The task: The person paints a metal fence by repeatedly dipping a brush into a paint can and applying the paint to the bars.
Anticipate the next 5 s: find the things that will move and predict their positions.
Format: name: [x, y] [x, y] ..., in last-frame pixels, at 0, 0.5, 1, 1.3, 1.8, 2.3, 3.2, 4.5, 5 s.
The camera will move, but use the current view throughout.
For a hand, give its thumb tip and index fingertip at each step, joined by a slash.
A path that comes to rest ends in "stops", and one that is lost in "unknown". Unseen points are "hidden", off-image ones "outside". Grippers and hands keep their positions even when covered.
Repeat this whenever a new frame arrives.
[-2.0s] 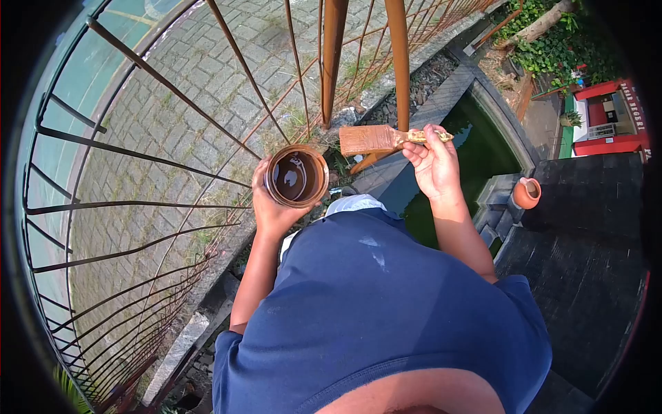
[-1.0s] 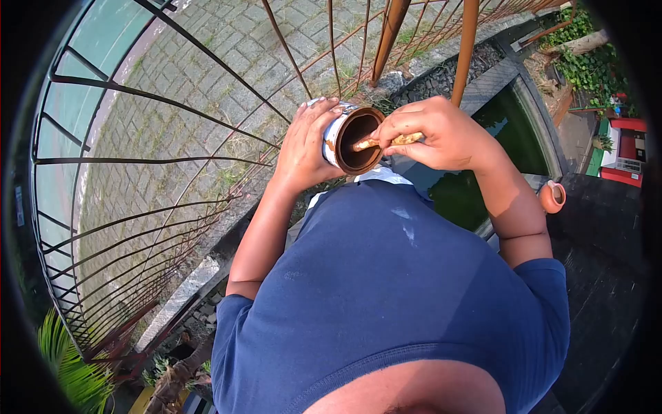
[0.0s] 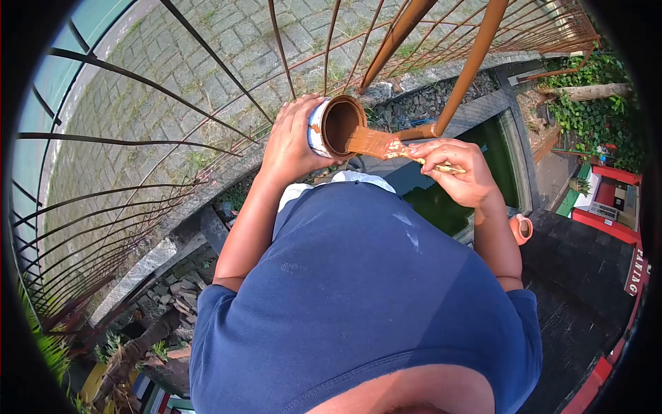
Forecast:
open can of brown paint: [337, 127] [302, 145] [317, 145] [320, 145] [283, 193] [285, 192] [294, 198] [308, 195] [312, 192]
flat paintbrush: [401, 150] [372, 139] [395, 142] [402, 133] [346, 101] [339, 95] [329, 98] [352, 87] [356, 83]
left hand: [337, 158]/[321, 98] [304, 174]/[283, 118] [317, 170]/[303, 120] [333, 173]/[295, 123] [297, 215]/[264, 174] [297, 215]/[271, 172] [301, 219]/[283, 179] [314, 216]/[298, 175] [319, 212]/[300, 173]
right hand: [429, 170]/[428, 169] [408, 142]/[411, 135] [421, 135]/[426, 135] [424, 138]/[421, 133] [347, 102]/[348, 99] [338, 103]/[339, 98] [332, 100]/[333, 97] [353, 91]/[353, 88] [357, 86]/[359, 85]

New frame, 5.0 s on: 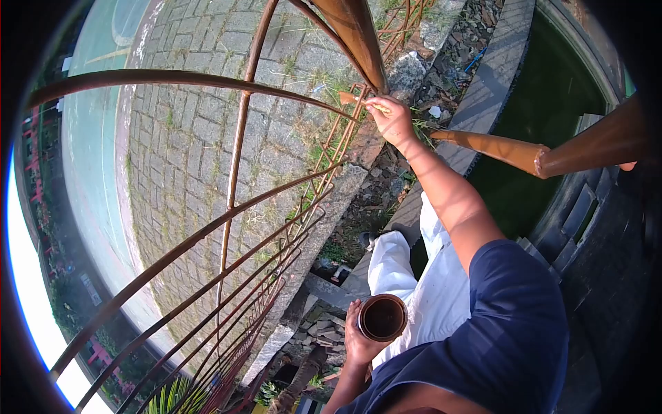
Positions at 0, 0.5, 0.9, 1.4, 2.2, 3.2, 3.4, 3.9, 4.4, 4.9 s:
open can of brown paint: [383, 318] [387, 318] [382, 322] [362, 336] [299, 374] [305, 378] [306, 369] [313, 347] [326, 344] [333, 341]
flat paintbrush: [364, 102] [404, 119] [378, 121] [382, 130] [340, 228] [399, 172] [389, 173] [381, 170] [385, 173] [375, 182]
left hand: [399, 333]/[357, 307] [404, 334]/[361, 307] [401, 337]/[356, 311] [385, 350]/[333, 324] [325, 386]/[274, 370] [335, 390]/[272, 373] [331, 383]/[276, 361] [335, 366]/[287, 334] [342, 362]/[308, 328] [348, 360]/[315, 331]
right hand: [368, 106]/[369, 102] [421, 118]/[419, 115] [388, 131]/[389, 124] [387, 130]/[387, 123] [343, 228]/[343, 223] [415, 163]/[416, 160] [403, 167]/[404, 165] [391, 167]/[392, 165] [395, 169]/[394, 167] [394, 183]/[391, 179]

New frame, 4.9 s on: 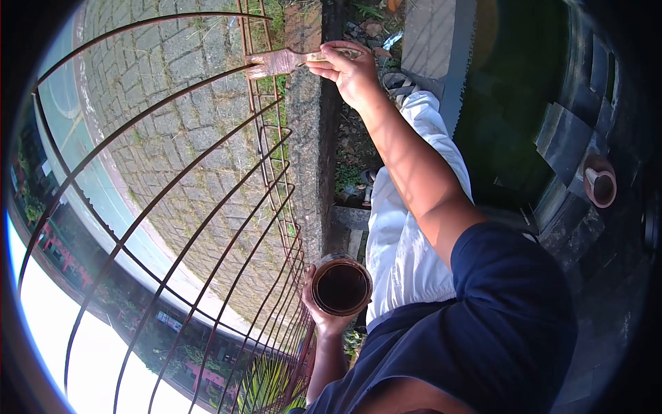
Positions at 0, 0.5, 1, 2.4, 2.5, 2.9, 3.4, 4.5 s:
open can of brown paint: [341, 286] [343, 285] [342, 294] [298, 373] [289, 374] [280, 392] [279, 393] [260, 405]
flat paintbrush: [300, 59] [315, 68] [286, 100] [253, 216] [208, 292] [119, 395] [98, 305] hidden
left hand: [370, 306]/[312, 278] [371, 305]/[311, 279] [370, 310]/[309, 287] [335, 374]/[265, 373] [325, 376]/[261, 373] [307, 397]/[264, 388] [307, 395]/[262, 392] outside/[239, 395]
right hand: [324, 47]/[320, 47] [332, 61]/[329, 58] [295, 106]/[290, 102] [276, 219]/[262, 205] [228, 297]/[198, 291] [129, 403]/[115, 408] [107, 308]/[92, 312] unknown

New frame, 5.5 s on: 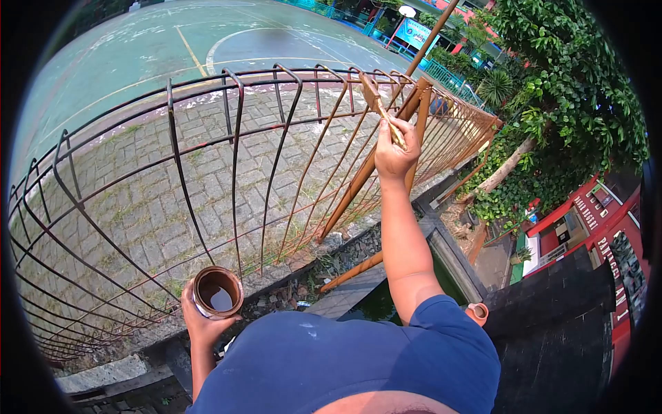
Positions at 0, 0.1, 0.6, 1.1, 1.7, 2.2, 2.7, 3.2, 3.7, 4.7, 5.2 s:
open can of brown paint: [217, 293] [219, 294] [219, 295] [225, 299] [245, 291] [252, 284] [237, 284] [231, 284] [240, 288] [245, 285] [262, 278]
flat paintbrush: [382, 111] [385, 114] [407, 64] [394, 37] [386, 46] [426, 41] [405, 68] [408, 67] [410, 57] [417, 116] [396, 236]
left hand: [242, 319]/[194, 281] [241, 319]/[193, 281] [238, 321]/[194, 279] [245, 324]/[201, 284] [271, 315]/[224, 282] [274, 308]/[226, 274] [259, 309]/[212, 275] [255, 308]/[205, 274] [266, 312]/[215, 279] [269, 310]/[221, 275] [272, 309]/[245, 256]
right hand: [386, 121]/[393, 121] [392, 127]/[399, 126] [414, 71]/[417, 66] [398, 34]/[397, 28] [395, 43]/[391, 37] [432, 40]/[432, 34] [408, 66]/[410, 64] [415, 60]/[419, 59] [418, 53]/[418, 50] [420, 129]/[421, 124] [399, 246]/[407, 241]

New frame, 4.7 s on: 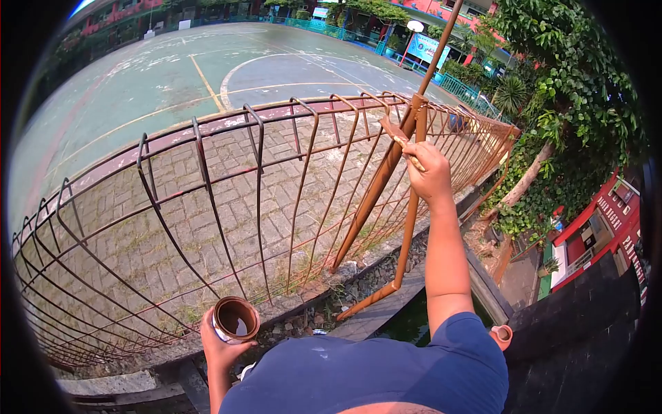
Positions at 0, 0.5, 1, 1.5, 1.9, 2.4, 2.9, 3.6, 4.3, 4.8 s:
open can of brown paint: [235, 321] [249, 316] [287, 293] [286, 296] [288, 300] [280, 296] [286, 287] [232, 302] [220, 312] [227, 316]
flat paintbrush: [402, 142] [385, 278] [346, 326] [318, 303] [319, 300] [330, 317] [356, 300] [331, 134] [303, 156] [318, 163]
left hand: [257, 345]/[212, 309] [258, 345]/[233, 294] [293, 320]/[275, 269] [290, 313]/[273, 279] [291, 317]/[275, 282] [283, 318]/[268, 277] [294, 318]/[266, 265] [253, 330]/[208, 287] [244, 338]/[198, 298] [245, 342]/[202, 300]
right hand: [408, 156]/[408, 151] [389, 288]/[397, 283] [350, 345]/[378, 331] [308, 300]/[327, 299] [311, 301]/[325, 296] [345, 325]/[347, 317] [378, 304]/[378, 301] [353, 137]/[359, 132] [311, 165]/[318, 165] [327, 175]/[334, 174]

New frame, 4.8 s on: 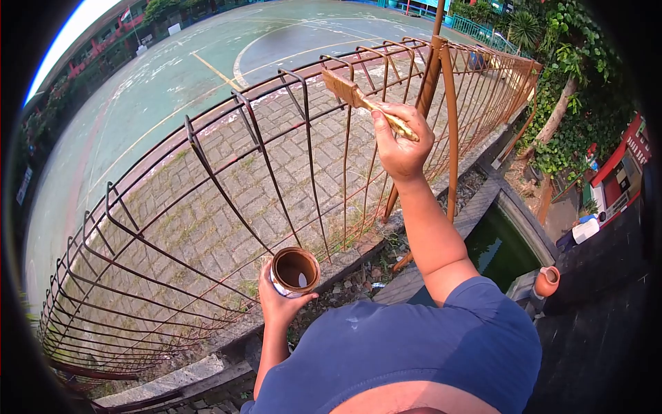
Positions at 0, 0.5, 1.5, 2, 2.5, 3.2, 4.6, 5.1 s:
flat paintbrush: [366, 102] [342, 142] [336, 103] [334, 105] [326, 94] [328, 98] [350, 36] [371, 61]
right hand: [376, 112]/[383, 109] [350, 147]/[354, 144] [347, 113]/[339, 109] [351, 115]/[341, 112] [341, 107]/[329, 106] [340, 108]/[333, 104] [360, 30]/[356, 26] [393, 77]/[382, 73]

